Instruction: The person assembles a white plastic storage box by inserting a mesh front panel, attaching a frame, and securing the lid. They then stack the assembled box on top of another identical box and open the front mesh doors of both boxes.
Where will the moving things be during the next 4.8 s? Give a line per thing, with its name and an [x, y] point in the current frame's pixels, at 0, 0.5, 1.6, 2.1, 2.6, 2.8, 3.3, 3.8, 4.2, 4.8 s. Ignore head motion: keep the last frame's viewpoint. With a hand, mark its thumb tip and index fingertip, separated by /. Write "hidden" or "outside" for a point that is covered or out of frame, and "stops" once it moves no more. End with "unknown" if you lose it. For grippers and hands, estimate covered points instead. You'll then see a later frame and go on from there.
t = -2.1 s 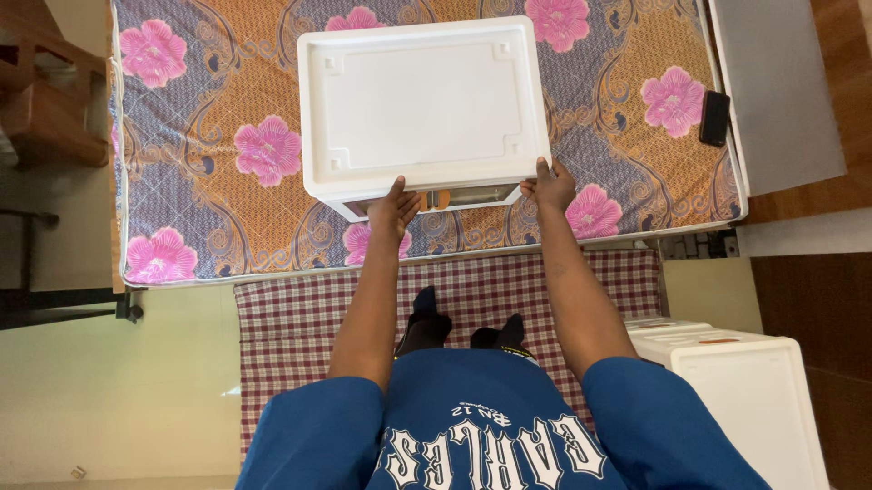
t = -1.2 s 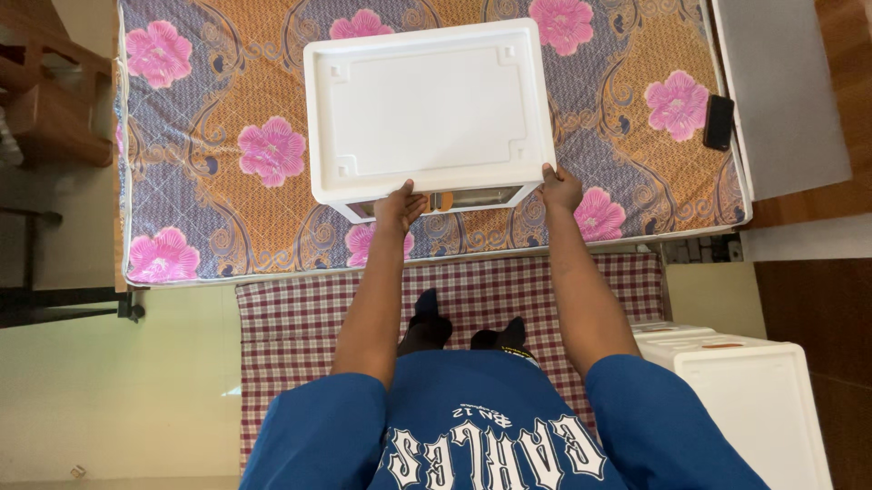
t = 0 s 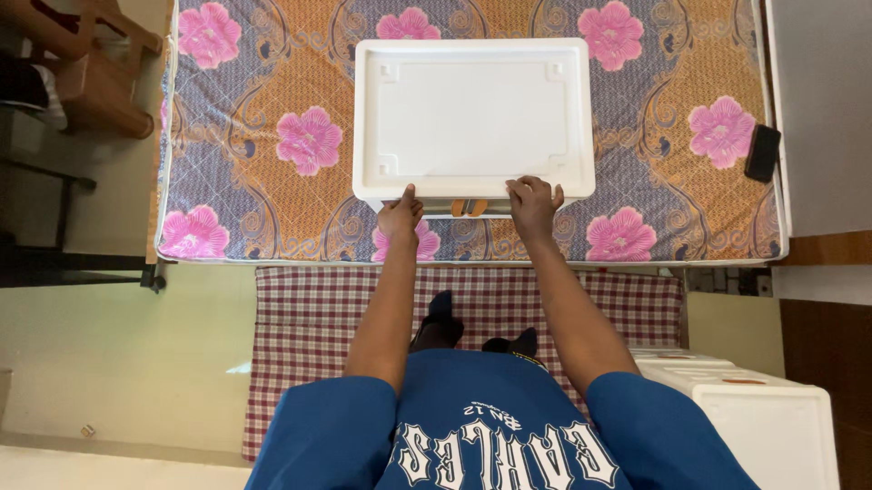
white plastic storage box with orange door handles: [473, 127] [469, 113] [466, 145] [473, 135] [487, 120] [497, 124] [494, 119] [477, 102] [480, 95] [489, 102]
left hand: [412, 187]/[413, 196] [396, 179]/[385, 192] [451, 204]/[429, 169] [442, 171]/[413, 145] [426, 152]/[379, 125] [432, 156]/[386, 129] [428, 155]/[384, 124] [392, 148]/[364, 131] [377, 142]/[356, 133] [374, 140]/[366, 132]
right hand: [509, 190]/[507, 185] [502, 175]/[514, 170] [532, 184]/[571, 149] [533, 152]/[567, 114] [520, 95]/[551, 45] [514, 96]/[542, 47] [512, 92]/[534, 56] [545, 91]/[562, 70] [584, 96]/[594, 77] [596, 118]/[599, 110]

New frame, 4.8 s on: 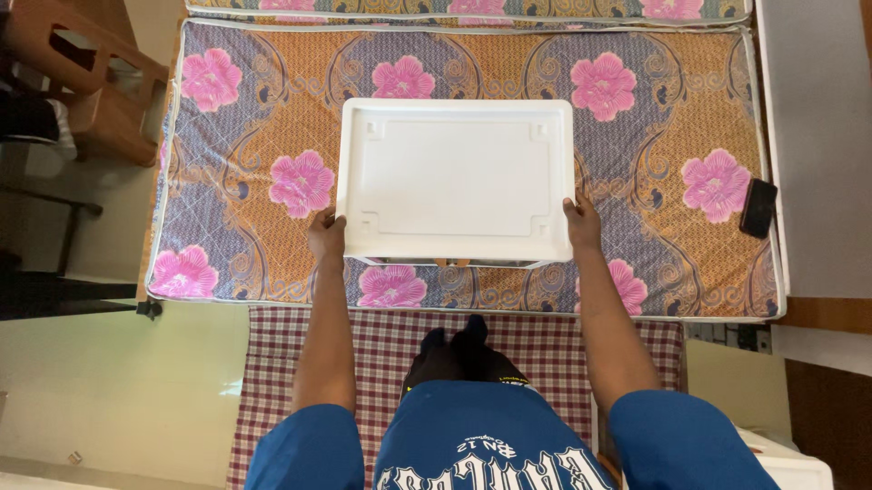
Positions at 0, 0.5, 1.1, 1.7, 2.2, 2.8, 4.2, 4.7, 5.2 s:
white plastic storage box with orange door handles: [458, 182] [456, 193] [457, 217] [500, 250] [632, 353] outside outside outside outside
left hand: [343, 218]/[335, 209] [345, 223]/[333, 214] [342, 249]/[333, 236] [362, 248]/[364, 233] [460, 269]/[467, 260] [650, 371]/[664, 362] outside outside outside
right hand: [564, 200]/[568, 189] [562, 203]/[561, 198] [569, 232]/[573, 223] [625, 295]/[631, 280] [743, 463]/[755, 440] outside outside outside outside

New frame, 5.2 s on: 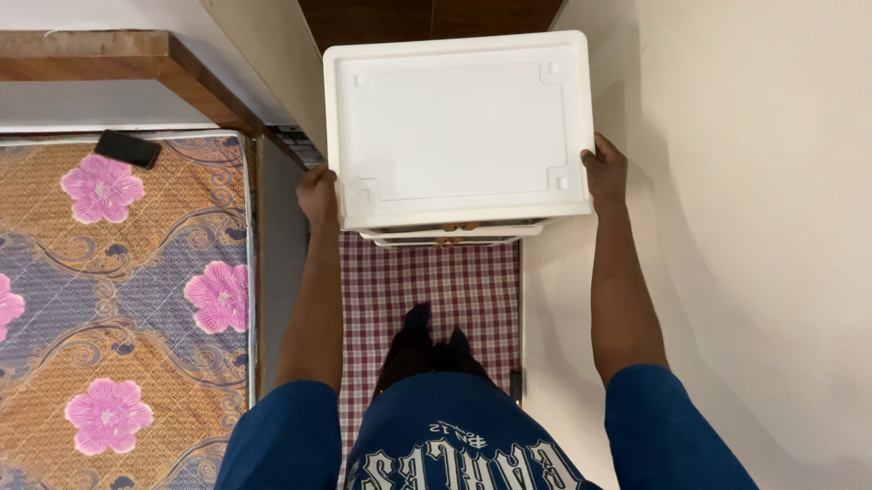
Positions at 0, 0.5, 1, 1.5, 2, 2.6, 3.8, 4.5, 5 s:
white plastic storage box with orange door handles: [459, 133] [467, 123] [465, 126] [469, 132] [466, 123] [470, 131] [466, 162] stops
left hand: [330, 173]/[330, 161] [352, 202]/[338, 190] [342, 207]/[327, 194] [341, 215]/[321, 203] [411, 222]/[392, 188] [417, 224]/[396, 191] [383, 319]/[381, 293] outside outside
right hand: [582, 151]/[583, 132] [583, 177]/[598, 163] [582, 198]/[593, 181] [581, 208]/[593, 188] [510, 198]/[532, 167] [506, 199]/[528, 172] [530, 306]/[549, 274] outside outside

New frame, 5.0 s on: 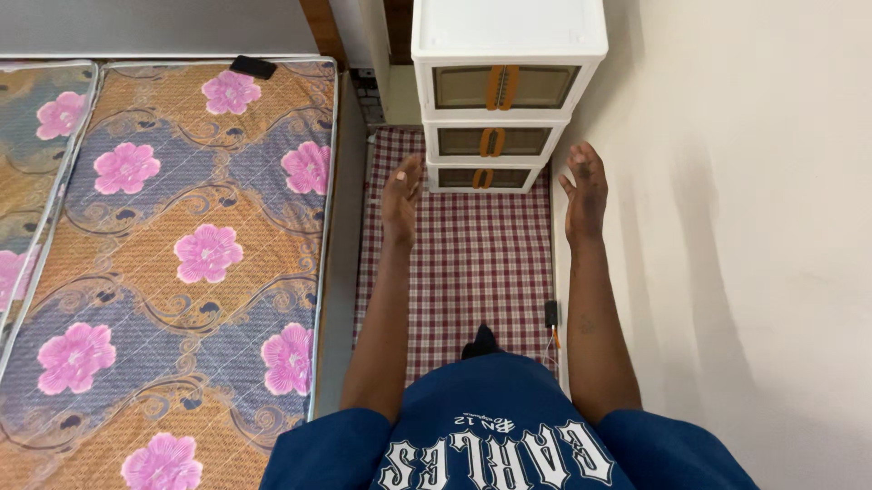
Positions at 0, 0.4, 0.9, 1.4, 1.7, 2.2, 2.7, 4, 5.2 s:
left hand: [402, 175]/[413, 156] [374, 241]/[393, 218] [395, 282]/[416, 251] [440, 285]/[453, 253] [453, 275]/[461, 244] [462, 219]/[465, 196] [466, 231]/[473, 207] [472, 190]/[481, 166] [504, 91]/[497, 75]
right hand: [579, 158]/[584, 144] [566, 258]/[573, 231] [592, 316]/[600, 278] [642, 311]/[640, 275] [637, 289]/[633, 257] [590, 230]/[590, 207] [557, 232]/[557, 210] [567, 186]/[560, 163] [520, 93]/[536, 72]

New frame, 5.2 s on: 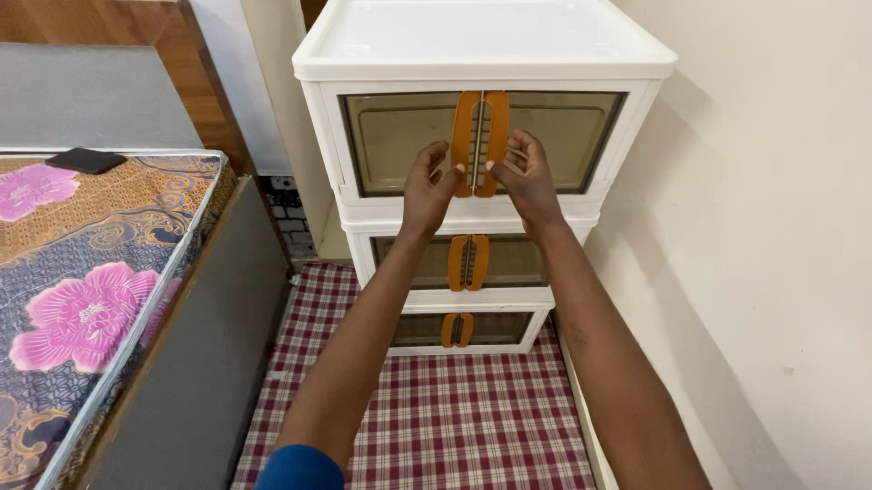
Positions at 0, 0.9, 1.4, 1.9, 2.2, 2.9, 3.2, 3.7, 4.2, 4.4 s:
white plastic storage box with orange door handles: [481, 109] [477, 120] [476, 126] [471, 129] [474, 128] stops
left hand: [459, 166]/[445, 143] [470, 165]/[462, 171] [468, 168]/[455, 174] [467, 176]/[453, 180] [466, 176]/[456, 183] [462, 190]/[448, 197] [463, 189]/[451, 194] stops
right hand: [489, 165]/[515, 134] [488, 165]/[494, 169] [485, 170]/[495, 173] [485, 173]/[493, 175] [486, 171]/[495, 174] [490, 163]/[499, 165] [490, 169]/[497, 172] [487, 176]/[498, 175] [496, 171]/[500, 173] [499, 169]/[501, 164]

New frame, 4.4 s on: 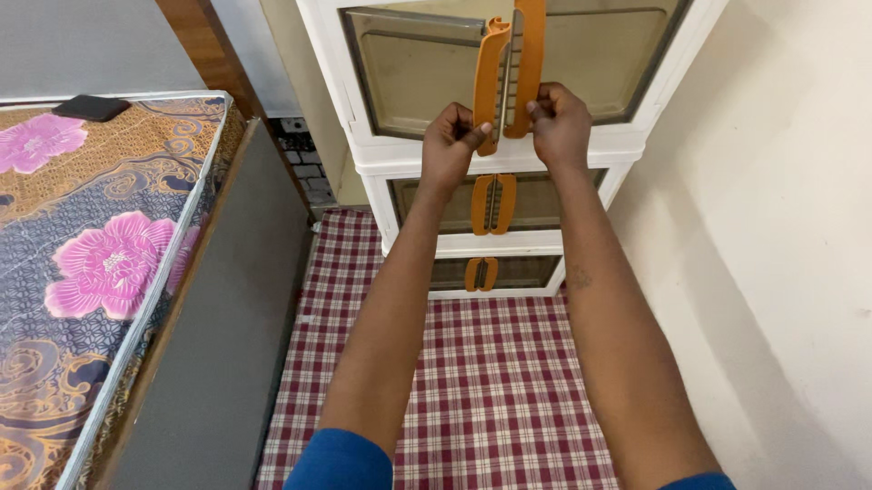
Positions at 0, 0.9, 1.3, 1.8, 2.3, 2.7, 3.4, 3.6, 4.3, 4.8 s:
white plastic storage box with orange door handles: [510, 46] [511, 50] [507, 51] [507, 56] [506, 51] [503, 56] [501, 71] [500, 78] [499, 91] [499, 99]
left hand: [488, 125]/[476, 129] [487, 126]/[472, 131] [484, 129]/[472, 132] [485, 122]/[474, 128] [488, 103]/[476, 110] stops
right hand: [528, 102]/[530, 97] [512, 104]/[521, 102] [514, 115]/[525, 110] [514, 119]/[523, 116] [515, 118]/[524, 117] [511, 112]/[518, 112] [506, 91]/[515, 99] [507, 95]/[516, 108] [508, 95]/[523, 113] [520, 116]/[536, 128]

